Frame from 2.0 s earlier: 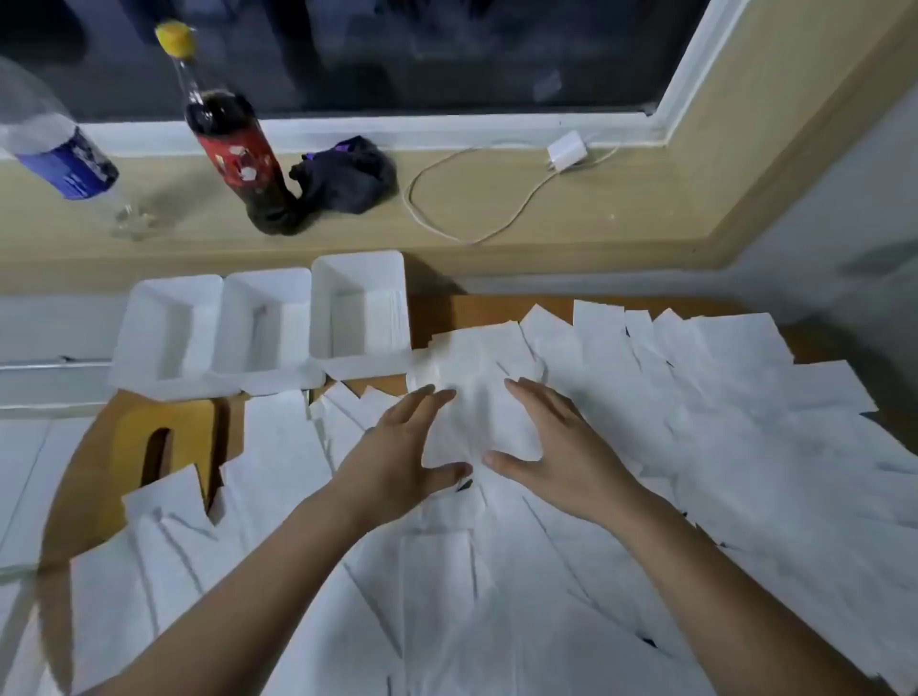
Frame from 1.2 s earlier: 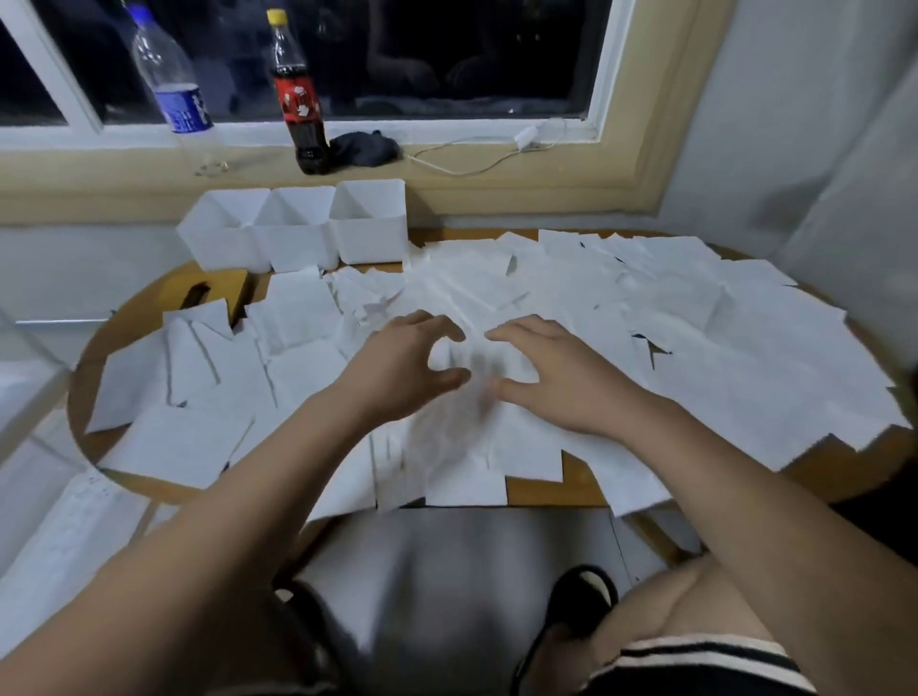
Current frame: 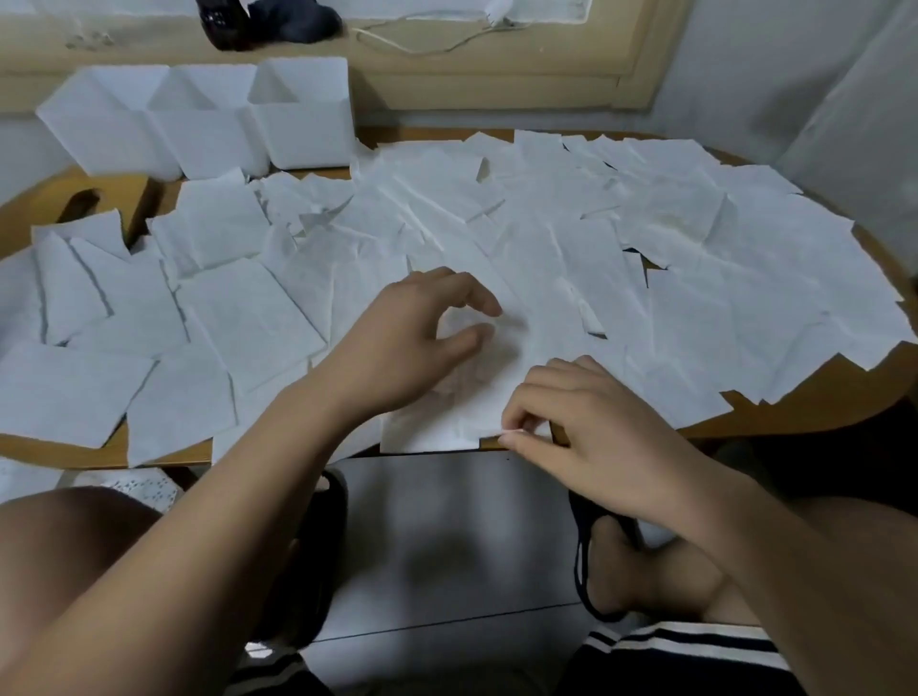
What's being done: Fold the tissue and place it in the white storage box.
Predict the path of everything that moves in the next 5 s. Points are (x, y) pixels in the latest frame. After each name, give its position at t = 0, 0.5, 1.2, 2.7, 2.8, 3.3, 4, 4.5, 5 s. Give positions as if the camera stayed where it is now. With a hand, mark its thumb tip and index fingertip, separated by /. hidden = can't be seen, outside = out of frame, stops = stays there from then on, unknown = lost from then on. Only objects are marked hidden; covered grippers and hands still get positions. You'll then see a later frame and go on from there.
white tissue: (514, 395) (516, 302) (437, 353) (466, 314) (455, 330) (431, 360) (429, 357) (508, 374) (519, 386)
white tissue: (427, 428) (427, 428) (427, 428) (427, 428) (427, 428) (427, 428) (427, 428) (427, 428) (424, 396)
left hand: (484, 329)/(493, 313) (488, 327)/(484, 308) (425, 314)/(426, 312) (417, 288)/(412, 263) (406, 310)/(404, 300) (386, 333)/(378, 337) (391, 338)/(383, 330) (431, 354)/(425, 330) (459, 489)/(459, 437)
right hand: (508, 436)/(518, 434) (543, 284)/(549, 288) (564, 346)/(575, 332) (488, 281)/(486, 279) (472, 294)/(468, 287) (458, 313)/(466, 294) (442, 331)/(444, 278) (528, 348)/(524, 336) (540, 375)/(530, 339)

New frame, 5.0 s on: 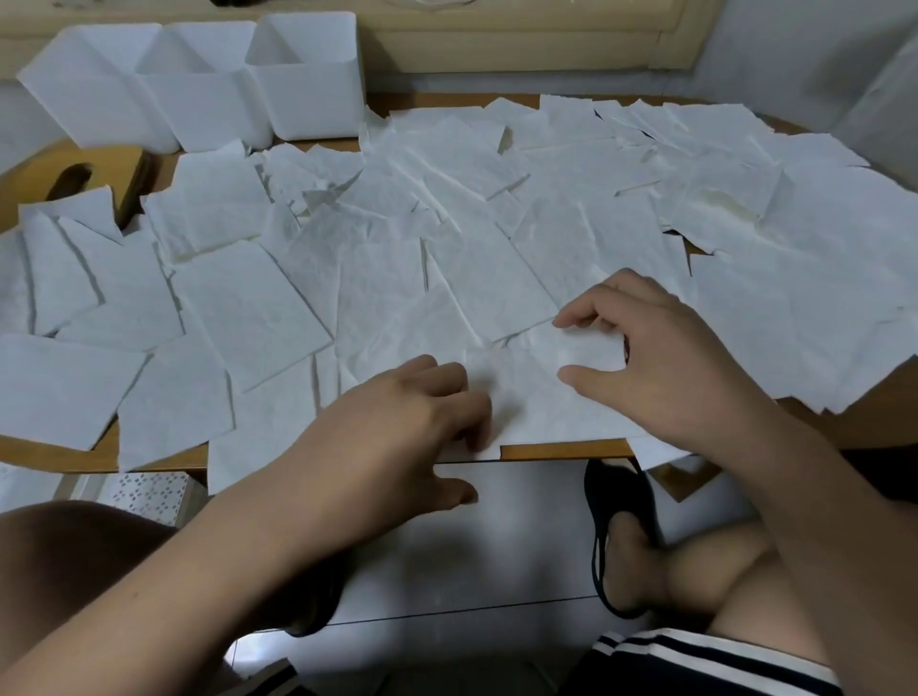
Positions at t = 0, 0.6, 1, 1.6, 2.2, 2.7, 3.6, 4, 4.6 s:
white tissue: (545, 390) (533, 405) (520, 401) (520, 401) hidden hidden hidden hidden hidden
white tissue: (439, 407) (430, 360) (422, 309) (536, 355) (575, 394) (573, 399) (573, 399) (573, 399) hidden
white tissue: (491, 284) (491, 284) (491, 284) (491, 284) (491, 284) (491, 284) (485, 286) (524, 351) (547, 389)
left hand: (477, 506)/(477, 449) (421, 399)/(420, 390) (380, 297)/(387, 300) (440, 336)/(426, 331) (480, 381)/(470, 349) (477, 364)/(467, 340) (459, 309)/(456, 231) (487, 327)/(505, 285) (485, 340)/(489, 353)
right hand: (568, 377)/(559, 336) (517, 411)/(506, 400) (484, 382)/(493, 296) (586, 330)/(586, 318) (583, 365)/(600, 357) (566, 321)/(587, 321) (547, 298)/(561, 285) (587, 344)/(600, 324) (627, 354)/(627, 341)

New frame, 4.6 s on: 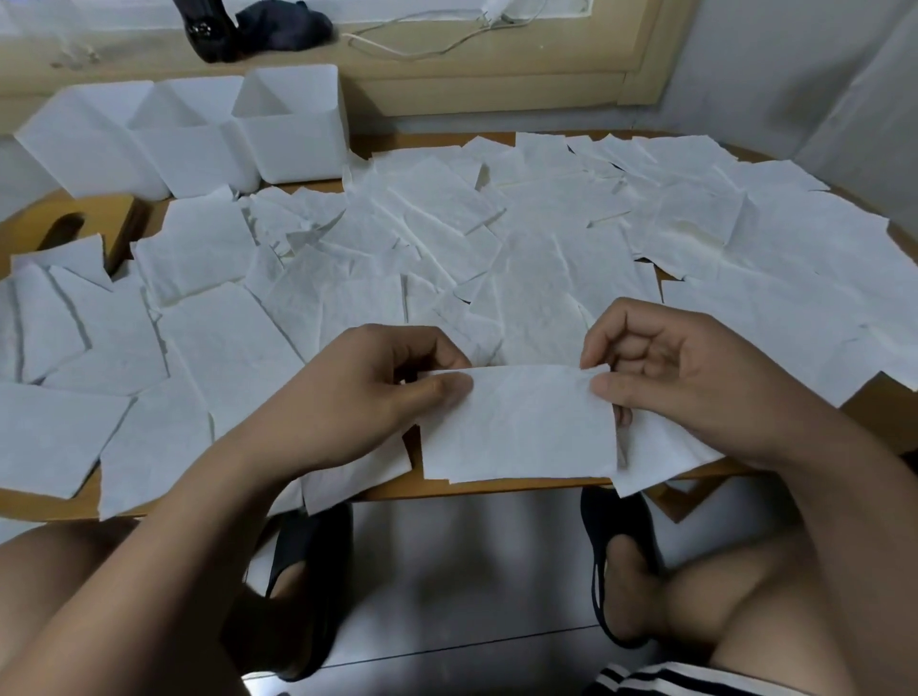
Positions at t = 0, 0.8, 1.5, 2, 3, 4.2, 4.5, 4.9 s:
white tissue: (519, 422) (534, 429) (534, 436) (534, 436) hidden hidden hidden hidden
white tissue: (538, 309) (538, 309) (538, 309) (526, 334) (523, 425) (588, 443) (588, 443) hidden
white tissue: (660, 452) (660, 452) (660, 452) (660, 452) (660, 452) (688, 455) (751, 465) (706, 487)
left hand: (459, 375)/(463, 388) (470, 395)/(455, 399) (470, 386)/(458, 386) (477, 373)/(470, 319) (453, 384)/(442, 396) (559, 492)/(555, 461) (679, 526)/(673, 435) (627, 435)/(620, 443)
right hand: (597, 383)/(595, 371) (583, 385)/(592, 364) (597, 330)/(619, 332) (572, 330)/(577, 335) (583, 392)/(586, 390) (703, 489)/(690, 480) (752, 468)/(754, 471) (692, 463)/(704, 449)

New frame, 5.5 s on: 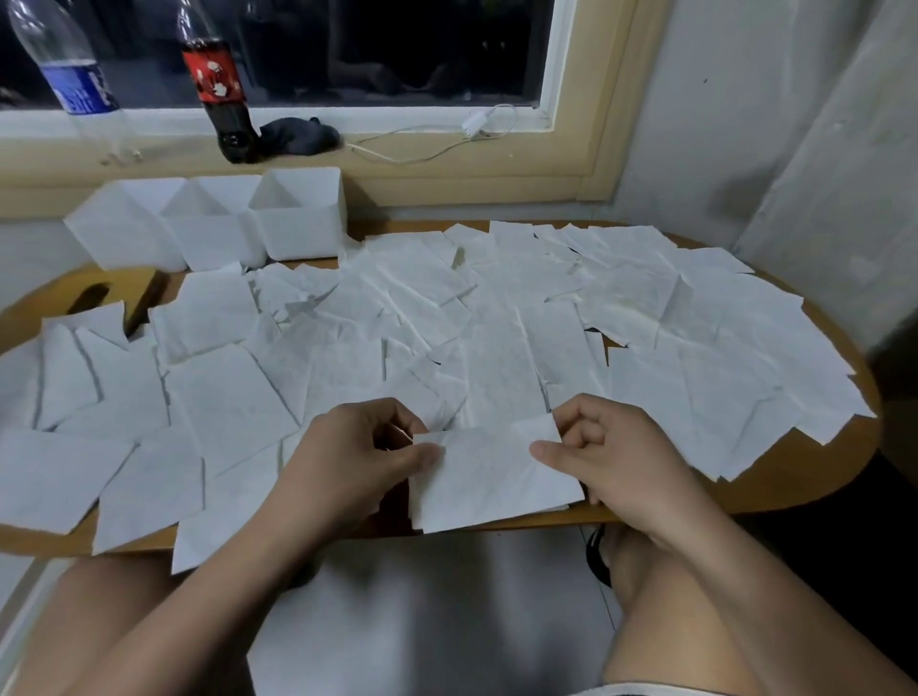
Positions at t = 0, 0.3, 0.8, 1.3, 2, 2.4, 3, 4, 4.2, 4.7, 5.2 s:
white tissue: (559, 352) (559, 352) (559, 352) (541, 326) (509, 436) (483, 526) (479, 542) (477, 583) (477, 583) (477, 583) hidden
white tissue: hidden hidden hidden hidden hidden (492, 425) (492, 425) (496, 467) (496, 465) (478, 493) (478, 687)
left hand: (433, 446)/(418, 447) (436, 454)/(416, 442) (477, 383)/(472, 371) (524, 352)/(529, 298) (504, 397)/(498, 400) (473, 491)/(456, 489) (456, 503)/(445, 474) (515, 434)/(534, 413) (510, 421)/(536, 408) (478, 419)/(478, 417) (439, 596)/(417, 592)
right hand: (534, 445)/(549, 439) (530, 457)/(544, 434) (548, 380)/(552, 370) (562, 349)/(573, 355) (582, 383)/(586, 398) (539, 501)/(545, 467) (537, 518)/(547, 474) (531, 476)/(539, 473) (537, 444)/(552, 447) (565, 437)/(566, 444) (551, 587)/(556, 585)

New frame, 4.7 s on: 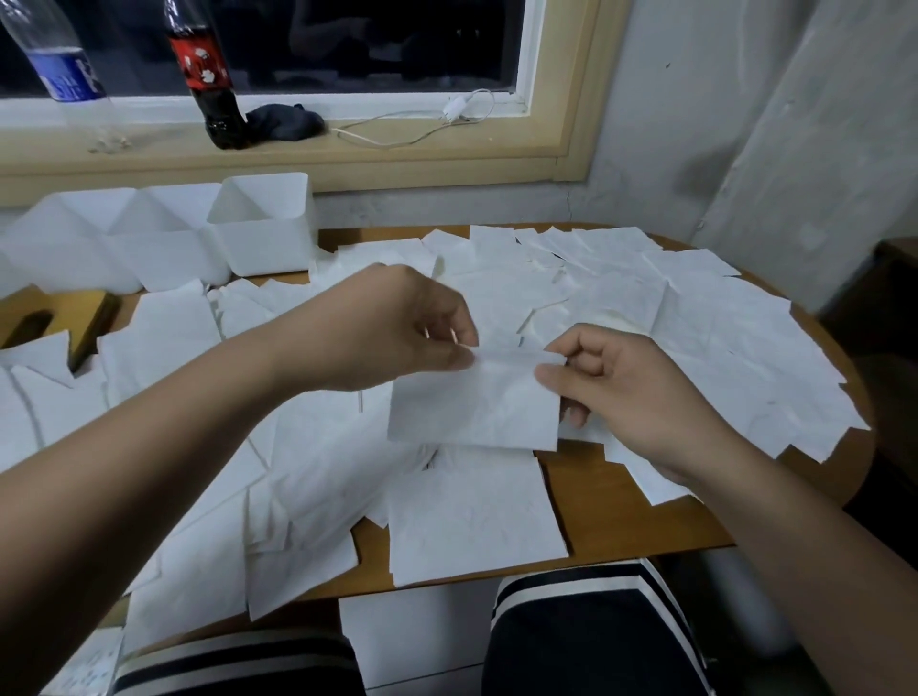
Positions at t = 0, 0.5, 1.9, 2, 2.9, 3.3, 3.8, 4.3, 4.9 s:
white tissue: (476, 402) (481, 558) (484, 617) (484, 617) (484, 617) hidden hidden hidden hidden
white tissue: hidden (497, 417) (492, 445) (494, 447) (493, 545) (479, 617) stops
left hand: (472, 354)/(473, 353) (444, 506)/(425, 506) (476, 403)/(464, 377) (472, 404)/(464, 382) (444, 522)/(430, 515) (442, 580)/(427, 554) (432, 595)/(419, 551) (434, 594)/(427, 560) (447, 586)/(448, 555)
right hand: (546, 370)/(548, 376) (539, 497)/(543, 496) (494, 402)/(502, 373) (493, 404)/(500, 378) (556, 512)/(575, 509) (544, 598)/(551, 553) (542, 600)/(548, 537) (538, 597)/(535, 512) (536, 609)/(537, 557)

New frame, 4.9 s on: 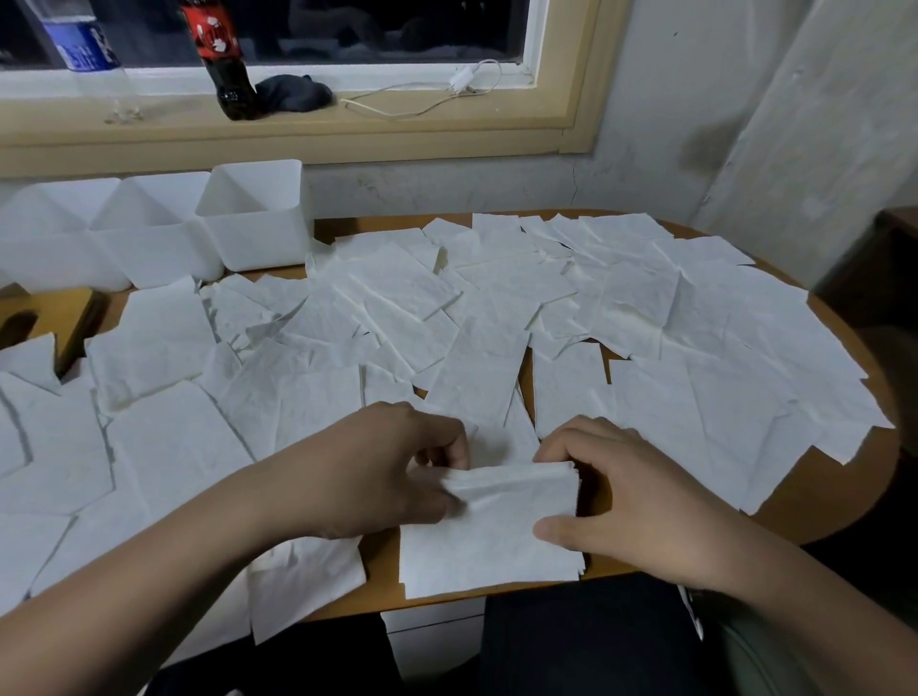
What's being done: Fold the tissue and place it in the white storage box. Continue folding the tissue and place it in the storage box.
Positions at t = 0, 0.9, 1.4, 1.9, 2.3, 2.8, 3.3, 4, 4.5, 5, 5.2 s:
white tissue: (491, 528) (401, 273) (295, 182) (216, 112) (247, 175) (256, 200) (240, 173) hidden hidden hidden hidden
left hand: (459, 504)/(459, 479) (357, 259)/(346, 249) (244, 188)/(234, 183) (199, 138)/(190, 161) (227, 177)/(201, 207) (235, 199)/(216, 204) (230, 188)/(224, 190) (370, 377)/(366, 371) (425, 526)/(419, 496) (439, 601)/(412, 522) (429, 614)/(417, 558)
right hand: (538, 526)/(540, 483) (460, 279)/(470, 267) (354, 180)/(377, 175) (246, 85)/(246, 65) (255, 165)/(251, 160) (256, 203)/(248, 194) (259, 150)/(252, 147) (435, 313)/(420, 305) (503, 556)/(480, 506) (549, 609)/(528, 535) (545, 602)/(524, 532)

